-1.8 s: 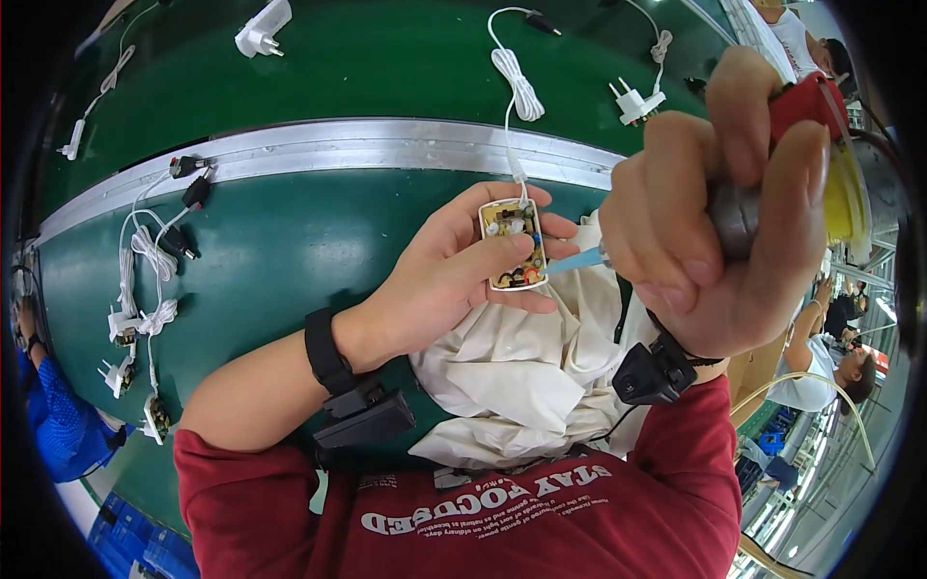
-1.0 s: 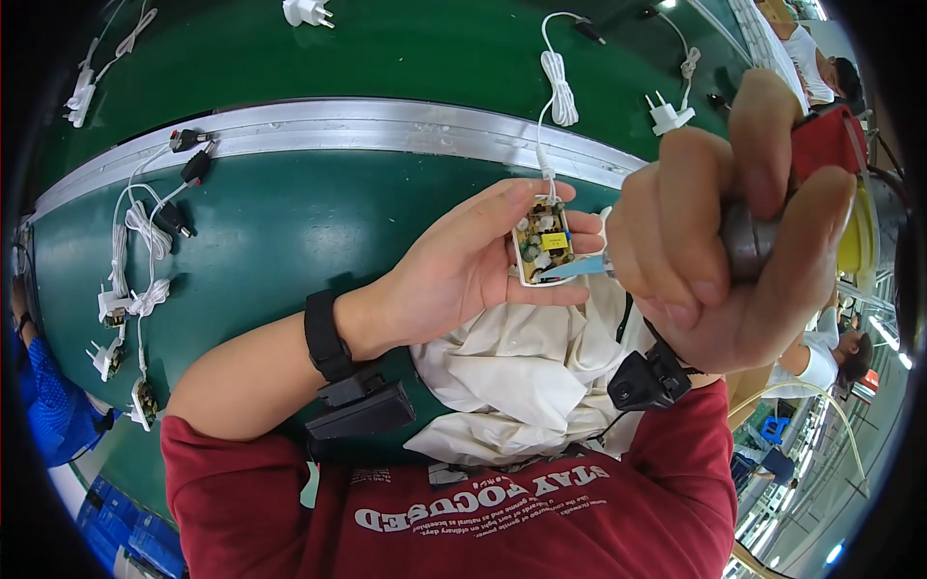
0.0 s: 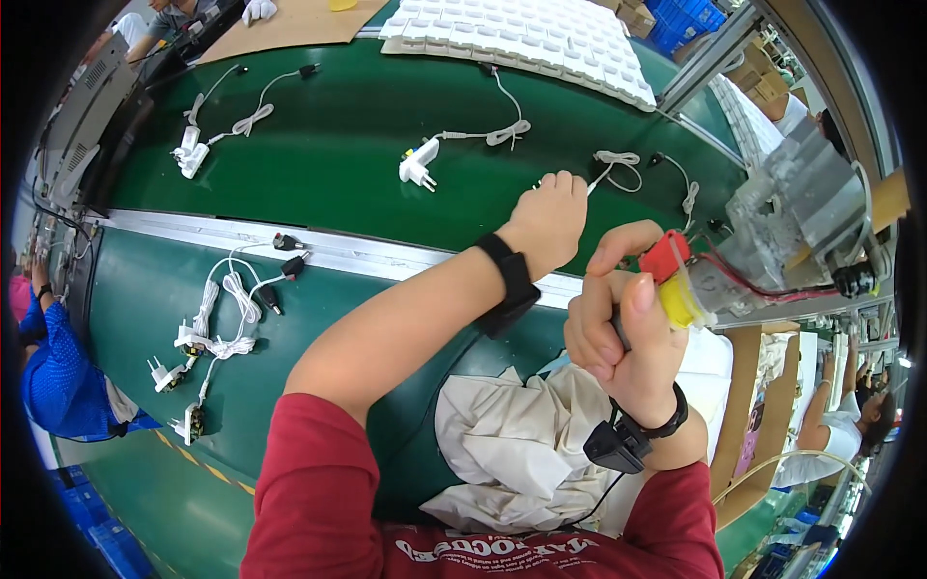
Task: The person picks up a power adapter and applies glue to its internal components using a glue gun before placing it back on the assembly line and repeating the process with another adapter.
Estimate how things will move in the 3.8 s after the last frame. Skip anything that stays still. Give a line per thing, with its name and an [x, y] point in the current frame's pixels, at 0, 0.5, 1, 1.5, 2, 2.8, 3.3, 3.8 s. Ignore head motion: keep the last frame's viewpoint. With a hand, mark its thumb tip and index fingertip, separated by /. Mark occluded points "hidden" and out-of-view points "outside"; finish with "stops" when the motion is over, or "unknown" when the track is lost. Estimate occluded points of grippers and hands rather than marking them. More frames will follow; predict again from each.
glue gun with red switch and blue nozzle: [681, 300] [678, 297] [699, 255] [705, 251] [685, 257] [684, 247] [682, 250] [680, 254]
white power adapter with cable: [564, 256] [591, 215] [591, 215] [591, 215] [591, 215] [591, 215] [591, 215] hidden
white power adapter with cable: [419, 162] [450, 196] [526, 309] [523, 341] [532, 343] [524, 335] [529, 346] [531, 344]
left hand: [577, 217]/[581, 187] [452, 194]/[441, 185] [505, 310]/[514, 299] [527, 347]/[541, 327] [538, 361]/[553, 335] [532, 353]/[548, 327] [537, 380]/[560, 338] [536, 383]/[562, 337]
right hand: [658, 270]/[601, 260] [633, 269]/[596, 262] [669, 206]/[614, 214] [679, 208]/[621, 214] [657, 212]/[602, 218] [656, 208]/[603, 216] [660, 209]/[622, 230] [657, 211]/[615, 229]

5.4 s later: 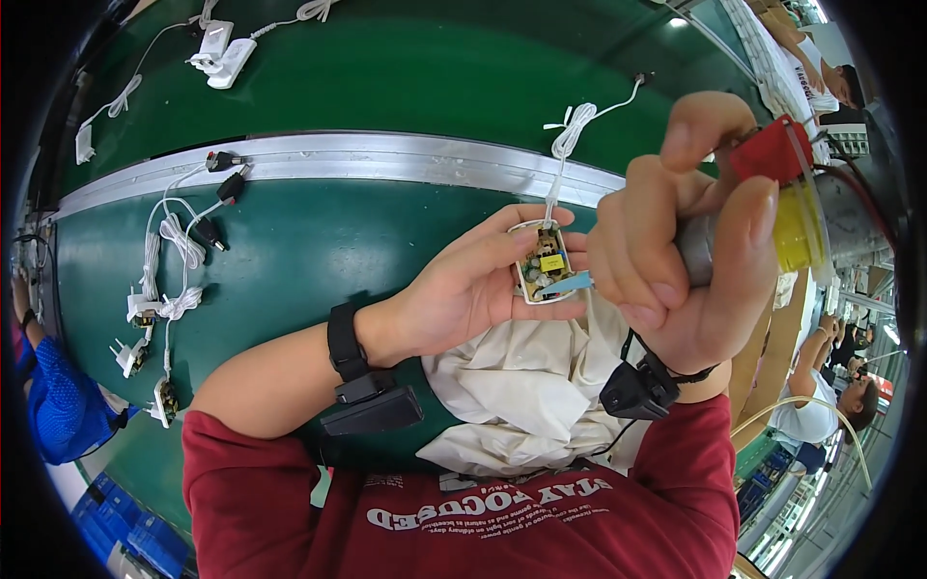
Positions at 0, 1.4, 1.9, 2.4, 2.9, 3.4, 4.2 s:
glue gun with red switch and blue nozzle: [797, 227] [765, 200] [757, 165] [739, 161] [718, 163] [695, 156] [661, 137]
white power adapter with cable: [542, 262] [506, 65] stops
white power adapter with cable: [230, 62] [376, 92] [488, 265] [476, 260] [468, 257] [463, 246] [451, 235]
left hand: [532, 224]/[573, 216] [389, 81]/[421, 89] [500, 248]/[523, 217] [502, 260]/[522, 221] [495, 254]/[515, 220] [488, 245]/[508, 213] [475, 245]/[495, 207]
right hand: [785, 167]/[665, 125] [718, 134]/[653, 133] [703, 102]/[641, 107] [677, 105]/[616, 109] [665, 107]/[606, 114] [633, 104]/[579, 111] [612, 82]/[555, 95]

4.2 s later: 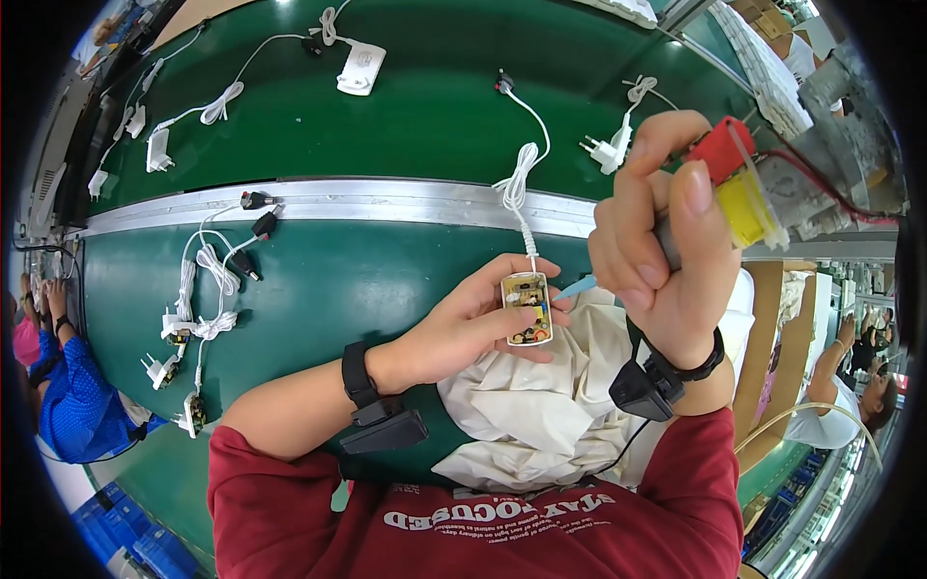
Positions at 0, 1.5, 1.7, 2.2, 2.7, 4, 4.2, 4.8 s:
glue gun with red switch and blue nozzle: [744, 208] [710, 207] [709, 204] [701, 200] [709, 189] [687, 204] [679, 202] [714, 169]
white power adapter with cable: [526, 308] hidden [525, 298] [519, 296] [523, 289] [530, 276] [531, 275] [546, 280]
right hand: [702, 149]/[637, 159] [675, 155]/[616, 167] [673, 158]/[616, 168] [664, 150]/[609, 168] [672, 138]/[616, 156] [653, 173]/[611, 191] [641, 179]/[602, 192] [688, 122]/[617, 103]

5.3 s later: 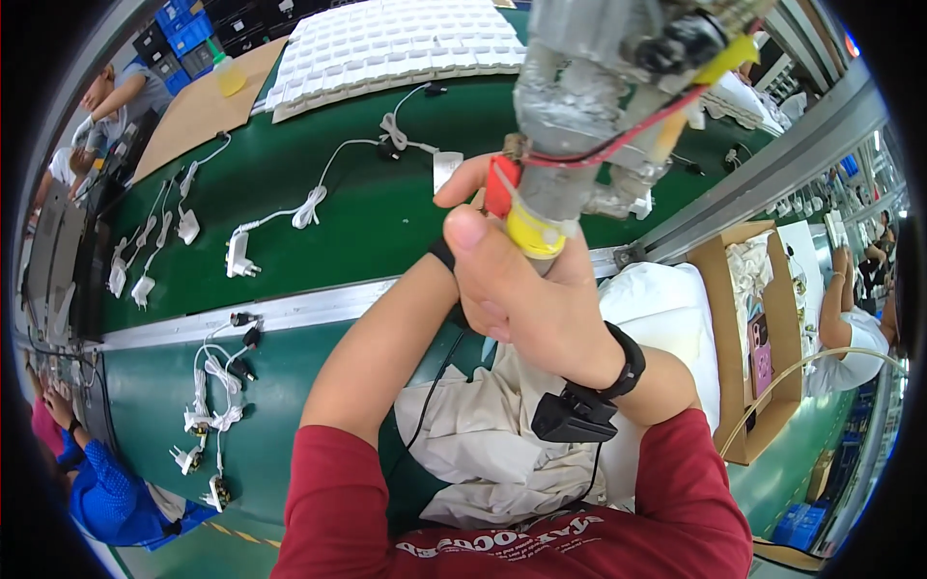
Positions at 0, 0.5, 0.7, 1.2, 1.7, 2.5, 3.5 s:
glue gun with red switch and blue nozzle: [537, 229] [522, 234] [541, 215] [538, 194] [478, 227] [447, 224] [511, 232]
white power adapter with cable: [504, 295] [607, 220] [607, 220] hidden hidden hidden hidden
white power adapter with cable: [448, 169] [418, 226] [407, 249] [512, 366] [514, 376] [503, 345] [528, 149]
left hand: [546, 196]/[555, 168] [456, 160]/[466, 156] [409, 224]/[427, 223] [475, 359]/[495, 324] [477, 379]/[492, 331] [445, 329]/[468, 299] [511, 175]/[516, 141]
right hand: [452, 228]/[441, 212] [450, 206]/[446, 197] [460, 190]/[453, 190] [467, 150]/[455, 192] [442, 183]/[440, 234] [439, 169]/[411, 224] [456, 209]/[434, 221]

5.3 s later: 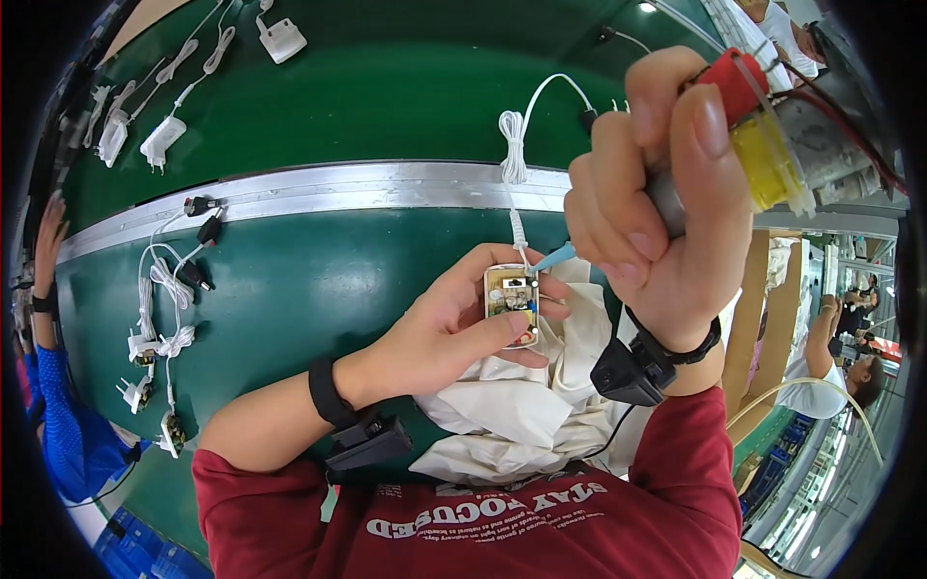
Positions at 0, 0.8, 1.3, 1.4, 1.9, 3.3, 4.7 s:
glue gun with red switch and blue nozzle: [765, 162] [792, 177] [756, 147] [779, 139] [756, 167] [661, 112] [622, 124]
white power adapter with cable: [511, 305] [492, 274] [505, 266] [506, 262] [519, 114] stops
white power adapter with cable: [282, 39] [282, 39] [282, 39] [282, 39] [282, 39] [477, 248] [433, 207]
left hand: [525, 319]/[544, 262] [492, 254]/[525, 225] [494, 237]/[532, 217] [501, 234]/[534, 210] [507, 50]/[462, 22] [505, 293]/[518, 239] [435, 200]/[490, 200]
right hand: [718, 56]/[643, 104] [759, 57]/[580, 92] [773, 82]/[587, 65] [781, 87]/[614, 55] [717, 88]/[615, 84] [607, 40]/[549, 92] [592, 96]/[530, 123]

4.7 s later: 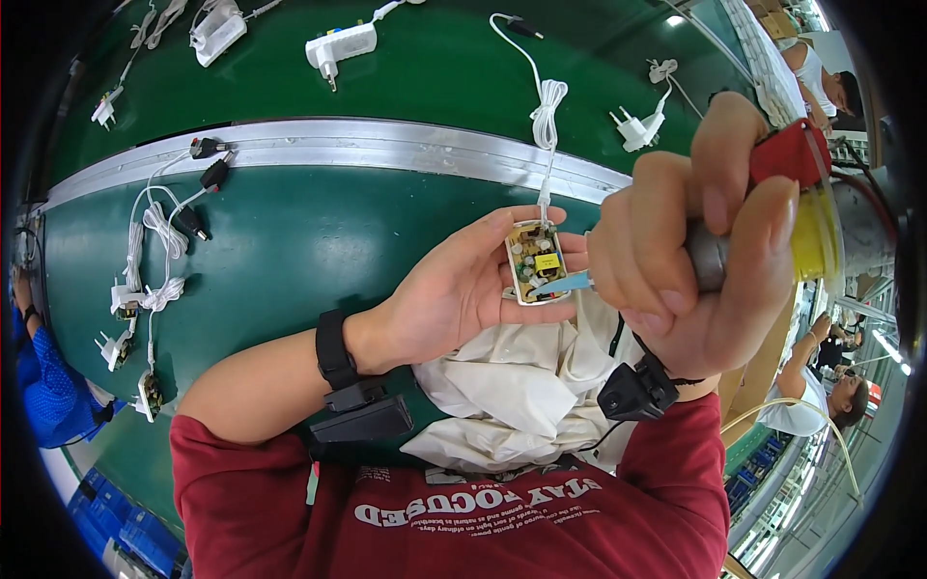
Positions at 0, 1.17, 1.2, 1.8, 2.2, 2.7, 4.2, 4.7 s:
glue gun with red switch and blue nozzle: [811, 234] [731, 213] [731, 209] [738, 187] [743, 171] [728, 166] hidden hidden
white power adapter with cable: [537, 262] [606, 87] [606, 85] [608, 79] [608, 79] [608, 79] hidden hidden
white power adapter with cable: [340, 46] [340, 46] [340, 46] [410, 110] [509, 251] [497, 250] [466, 224] hidden
left hand: [504, 202]/[567, 216] [562, 106]/[559, 80] [557, 103]/[554, 75] [407, 93]/[404, 93] [512, 245]/[524, 213] [507, 250]/[530, 219] [482, 223]/[505, 199] unknown
right hand: [788, 174]/[692, 166] [713, 162]/[642, 147] [709, 160]/[639, 146] unknown

